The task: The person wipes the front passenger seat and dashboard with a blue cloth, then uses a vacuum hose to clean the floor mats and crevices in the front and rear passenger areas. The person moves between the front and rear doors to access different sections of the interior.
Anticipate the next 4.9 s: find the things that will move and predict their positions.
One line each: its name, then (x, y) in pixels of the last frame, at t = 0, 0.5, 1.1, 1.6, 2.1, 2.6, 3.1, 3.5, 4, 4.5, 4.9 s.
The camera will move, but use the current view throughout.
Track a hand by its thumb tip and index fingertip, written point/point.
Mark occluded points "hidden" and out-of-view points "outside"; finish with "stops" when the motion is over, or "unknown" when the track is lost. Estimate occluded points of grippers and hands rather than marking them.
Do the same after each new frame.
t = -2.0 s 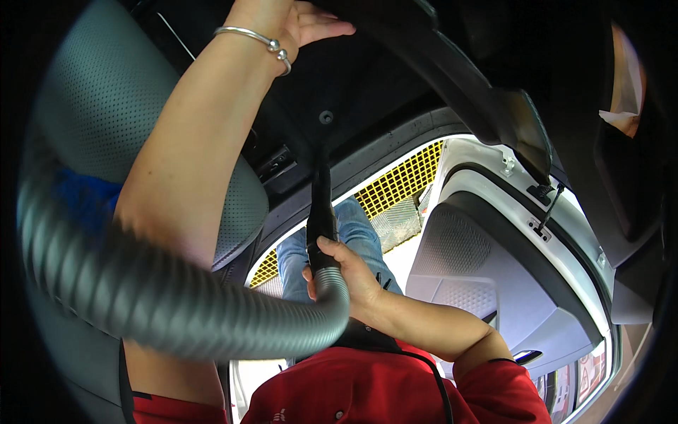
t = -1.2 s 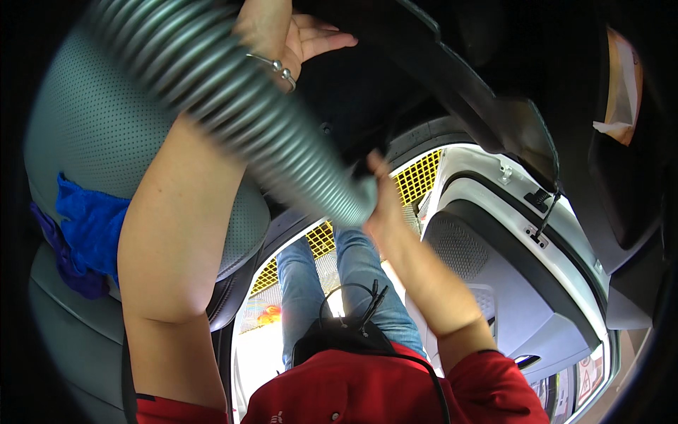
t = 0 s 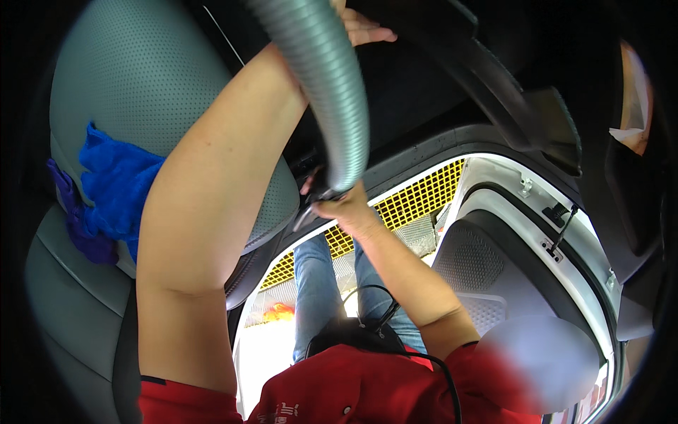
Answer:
gray ribbed vacuum hose with black nozzle: (336, 95) (422, 80) (351, 76) (235, 102) (348, 73) (384, 63) (363, 57) (351, 69) (216, 250) (375, 77) (301, 129)
black rubber floor mat: (493, 79) (494, 73) (489, 77) (483, 71) (490, 77) (493, 83) (479, 80) (471, 74) (470, 73) (505, 76) (500, 68)
left hand: outside outside outside outside outside outside outside/(377, 1) outside/(346, 24) outside outside outside
right hand: (316, 209)/(315, 171) (369, 166)/(376, 132) (348, 151)/(351, 130) (302, 149)/(308, 117) (376, 149)/(378, 115) (405, 125)/(408, 99) (427, 103)/(432, 76) (408, 105)/(424, 95) (337, 227)/(370, 179) (441, 119)/(458, 104) (381, 187)/(389, 125)

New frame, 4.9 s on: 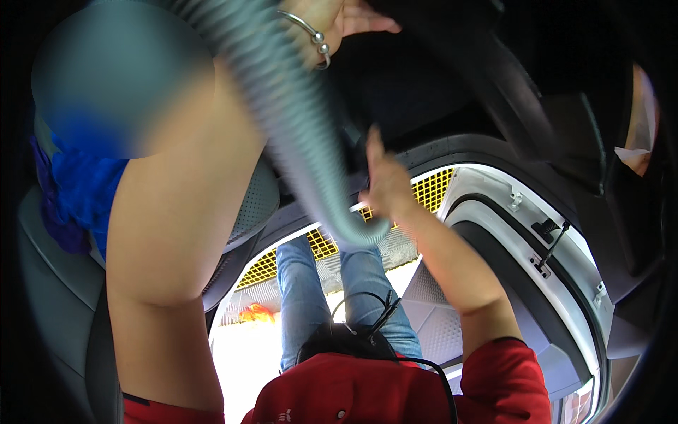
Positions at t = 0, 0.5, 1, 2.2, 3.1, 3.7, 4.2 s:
gray ribbed vacuum hose with black nozzle: (291, 127) (221, 167) (269, 80) (240, 207) (331, 86) (236, 15) (240, 37)
black rubber floor mat: (503, 79) (458, 14) (452, 63) (480, 147) stops
left hand: outside outside/(353, 6) outside (319, 140)/(280, 106) (171, 268)/(117, 265) (162, 207)/(106, 198) (151, 196)/(102, 195)
right hand: (369, 193)/(383, 130) (350, 72)/(367, 48) (424, 138)/(441, 111) (393, 231)/(416, 183) (426, 143)/(450, 114) (268, 43)/(257, 64) (240, 70)/(232, 87)

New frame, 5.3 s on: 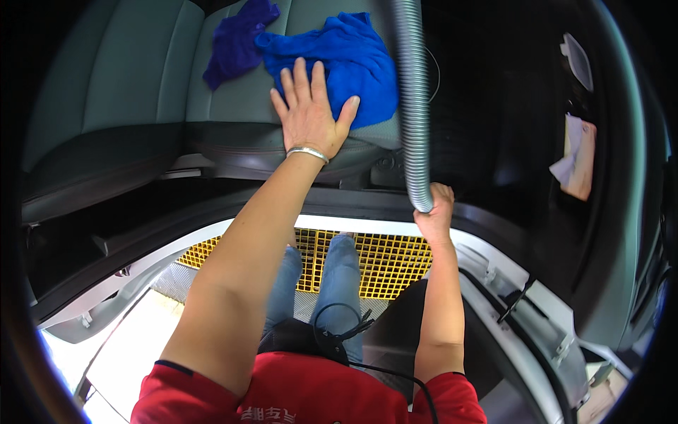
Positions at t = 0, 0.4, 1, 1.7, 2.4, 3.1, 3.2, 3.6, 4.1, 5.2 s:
gray ribbed vacuum hose with black nozzle: (414, 117) (360, 125) (301, 123) (328, 118) (310, 192) (235, 231) (222, 227) (228, 231) (232, 221) hidden
left hand: (355, 100)/(318, 60) (362, 246)/(353, 229) (267, 247)/(258, 208) unknown
right hand: (420, 205)/(421, 194) (331, 260)/(342, 238) (271, 231)/(273, 206) (279, 211)/(282, 198) (338, 274)/(336, 253) (293, 283)/(312, 253) (306, 265)/(326, 238) (300, 282)/(312, 246) (315, 308)/(345, 255) unknown

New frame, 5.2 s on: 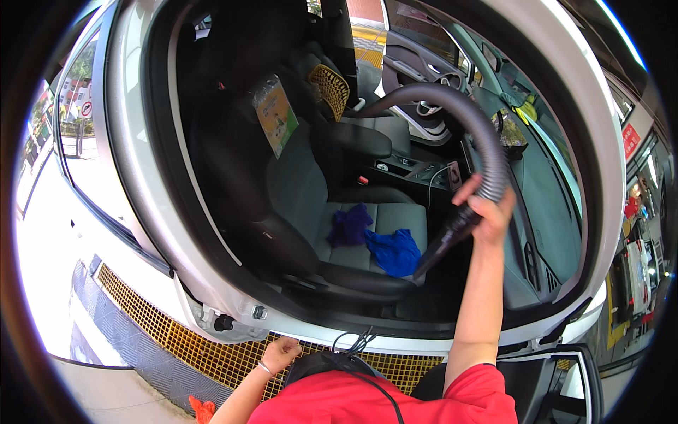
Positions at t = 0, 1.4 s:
gray ribbed vacuum hose with black nozzle: (477, 125) (386, 200)
right hand: (473, 203)/(474, 179) (371, 233)/(375, 229)

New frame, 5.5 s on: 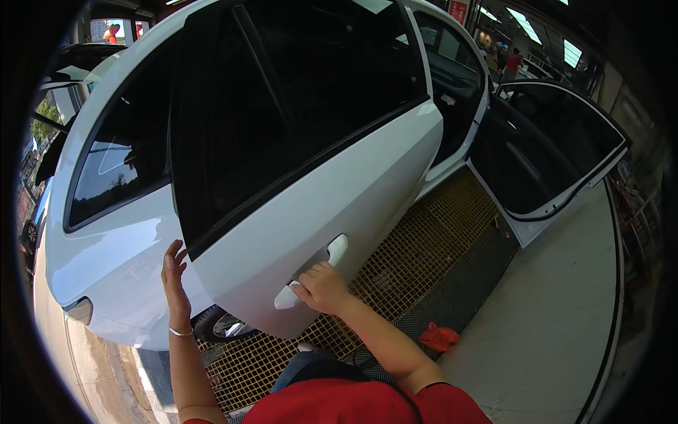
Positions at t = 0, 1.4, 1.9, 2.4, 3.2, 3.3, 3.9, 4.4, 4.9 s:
gray ribbed vacuum hose with black nozzle: hidden hidden (306, 90) (306, 90) (293, 103) (286, 104) (286, 130) (289, 127) (295, 125)
white car door with dark inner panel: (318, 180) (469, 233) (400, 206) stops
left hand: (166, 262)/(174, 249) (337, 275)/(342, 259) (316, 217)/(307, 212) (292, 178)/(277, 181) (295, 184)/(278, 185) (295, 182)/(278, 183) (328, 221)/(318, 215) (326, 226)/(322, 226) (324, 231)/(319, 233)
right hand: (292, 284)/(305, 285) (572, 335)/(589, 340) (360, 203)/(358, 197) (338, 149)/(333, 141) (310, 116)/(307, 109) (308, 123)/(306, 115) (298, 186)/(287, 182) (301, 183)/(287, 180) (320, 174)/(308, 175)

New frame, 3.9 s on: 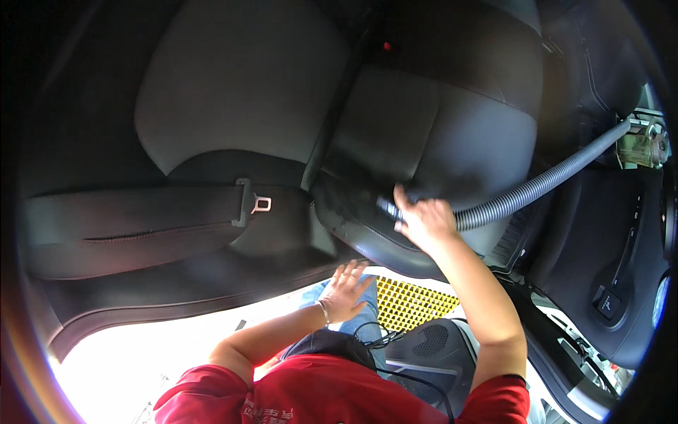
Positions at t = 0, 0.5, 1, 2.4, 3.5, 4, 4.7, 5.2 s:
gray ribbed vacuum hose with black nozzle: (503, 207) (506, 244) (504, 311) (554, 178) (598, 247) (583, 241) (569, 180) (569, 176)
left hand: (365, 301)/(371, 276) (358, 301)/(360, 284) (350, 299)/(350, 284) (381, 212)/(365, 186) (540, 259)/(536, 249) (546, 228)/(544, 236) (569, 153)/(567, 176) (574, 175)/(574, 188)
right hand: (398, 226)/(397, 189) (408, 230)/(398, 194) (431, 279)/(425, 245) (466, 148)/(478, 121) (462, 279)/(471, 251) (503, 248)/(504, 237) (499, 180)/(510, 166) (507, 193)/(518, 190)

